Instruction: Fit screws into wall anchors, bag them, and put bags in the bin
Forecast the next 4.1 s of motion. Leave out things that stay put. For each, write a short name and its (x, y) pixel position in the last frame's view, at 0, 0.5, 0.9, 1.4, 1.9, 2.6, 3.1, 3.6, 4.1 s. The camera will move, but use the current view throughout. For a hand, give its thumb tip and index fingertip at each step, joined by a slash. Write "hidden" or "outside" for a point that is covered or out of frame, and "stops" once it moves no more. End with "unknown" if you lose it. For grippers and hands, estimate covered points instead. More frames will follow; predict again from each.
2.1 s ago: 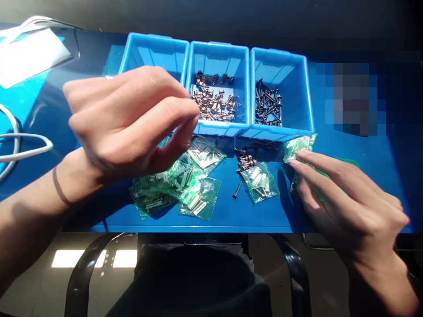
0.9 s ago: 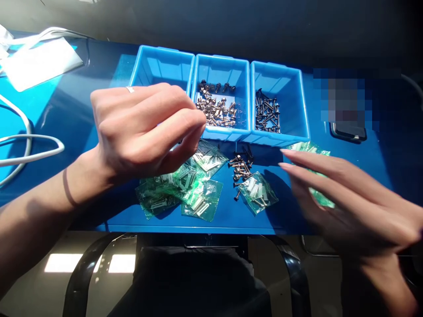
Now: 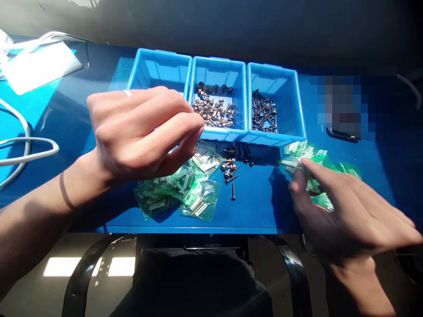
small green bag of wall anchors: (301, 171) (224, 165) (258, 176) (233, 175) (231, 182) (229, 191) stops
pile of green anchor bags: (321, 172) (321, 172) (321, 172) (321, 172) (321, 172) (308, 178) (273, 186) (264, 176) hidden
bunch of loose dark screws: (231, 166) (231, 166) (231, 166) (217, 180) (217, 173) (217, 173) (217, 173) (217, 173) hidden
left hand: (194, 132)/(202, 123) (190, 141)/(199, 125) (182, 147)/(200, 128) (181, 145)/(202, 127) (186, 142)/(200, 126) (185, 144)/(205, 126) (188, 138)/(199, 126) (187, 135)/(197, 120) (193, 143)/(203, 124)
right hand: (292, 176)/(296, 159) (236, 175)/(228, 156) (257, 204)/(254, 184) (229, 191)/(225, 183) unknown

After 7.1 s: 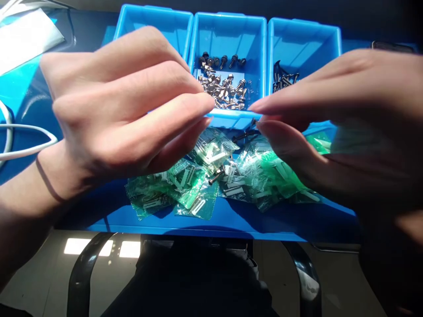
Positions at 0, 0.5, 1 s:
black countersunk screw: (252, 123) (231, 145) (232, 138)
left hand: (184, 142)/(219, 102) (184, 178)/(243, 126) (185, 160)/(237, 114)
right hand: (257, 138)/(239, 118) (258, 158)/(226, 145) (255, 134)/(249, 130)

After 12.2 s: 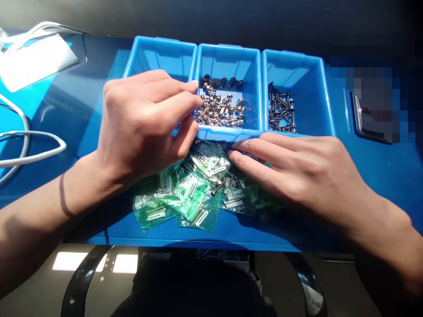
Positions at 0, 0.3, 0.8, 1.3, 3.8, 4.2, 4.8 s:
black countersunk screw: hidden hidden hidden (241, 153) (240, 152) (283, 97) hidden
left hand: (191, 125)/(204, 107) (193, 127)/(206, 109) (198, 121)/(208, 98) (216, 183)/(245, 137) unknown

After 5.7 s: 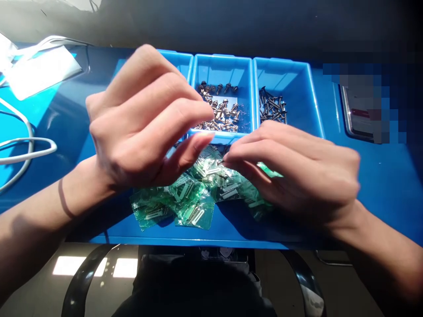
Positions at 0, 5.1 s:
right hand: (233, 160)/(229, 161) (233, 172)/(226, 164)

